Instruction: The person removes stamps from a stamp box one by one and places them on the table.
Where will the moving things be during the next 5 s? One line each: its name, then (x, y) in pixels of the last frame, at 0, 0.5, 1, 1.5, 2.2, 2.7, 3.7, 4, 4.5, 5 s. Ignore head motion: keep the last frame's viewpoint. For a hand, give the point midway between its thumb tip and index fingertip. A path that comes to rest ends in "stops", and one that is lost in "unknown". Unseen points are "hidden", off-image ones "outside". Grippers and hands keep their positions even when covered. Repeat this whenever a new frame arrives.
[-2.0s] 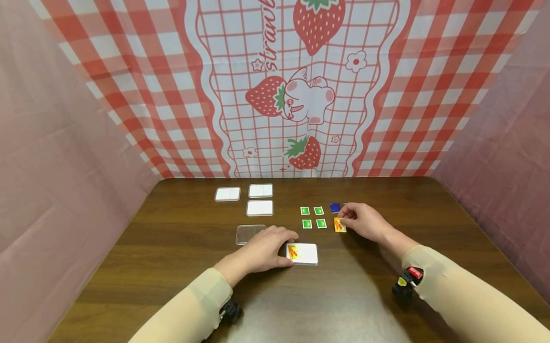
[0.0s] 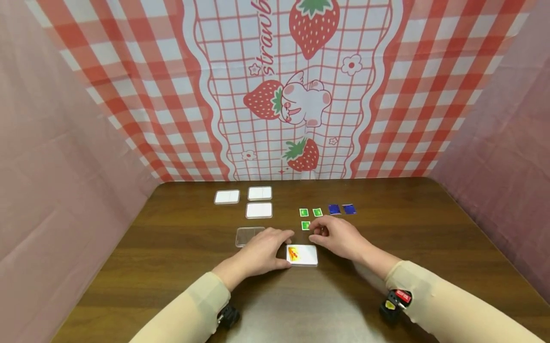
orange-yellow stamp: (294, 253) (294, 253) (294, 253) (295, 254) (297, 251) (303, 245) (352, 226) stops
right hand: (314, 234) (304, 244) (302, 248) (302, 250) (305, 248) (313, 241) (357, 222) stops

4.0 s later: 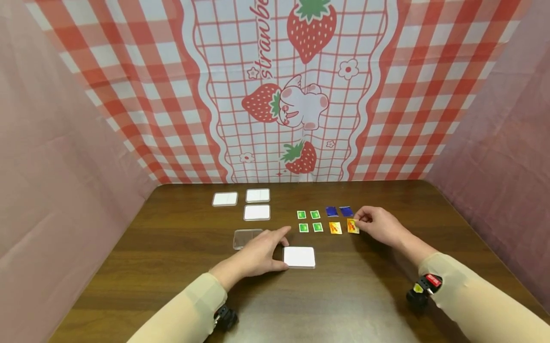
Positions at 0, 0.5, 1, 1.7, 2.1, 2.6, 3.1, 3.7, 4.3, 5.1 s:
left hand: (296, 246) (295, 246) (295, 246) (295, 243) (295, 243) (294, 244) (278, 237) (260, 235) (256, 233) (255, 233)
right hand: (359, 222) (358, 223) (356, 221) (323, 240) (312, 247) stops

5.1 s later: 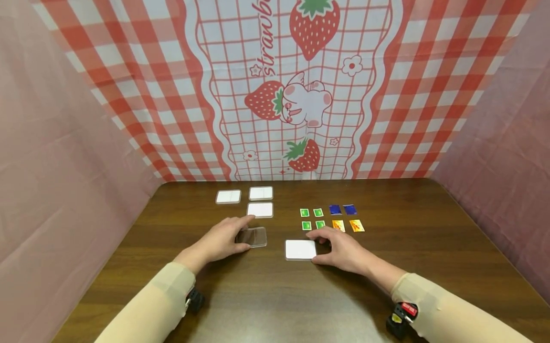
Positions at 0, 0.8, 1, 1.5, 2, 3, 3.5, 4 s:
white stamp box base: (301, 250) (301, 250) (301, 250) (301, 249) (301, 249) (265, 247) (240, 240) (227, 227)
clear plastic box lid: (253, 236) (294, 243) (299, 245) (300, 247) (300, 247) (265, 246) (240, 239) (227, 226)
left hand: (258, 231) (297, 237) (303, 241) (304, 247) (305, 248) (270, 248) (244, 240) (232, 226)
right hand: (313, 247) (315, 246) (315, 246) (314, 247) (314, 248) (312, 245) (308, 236) (307, 229)

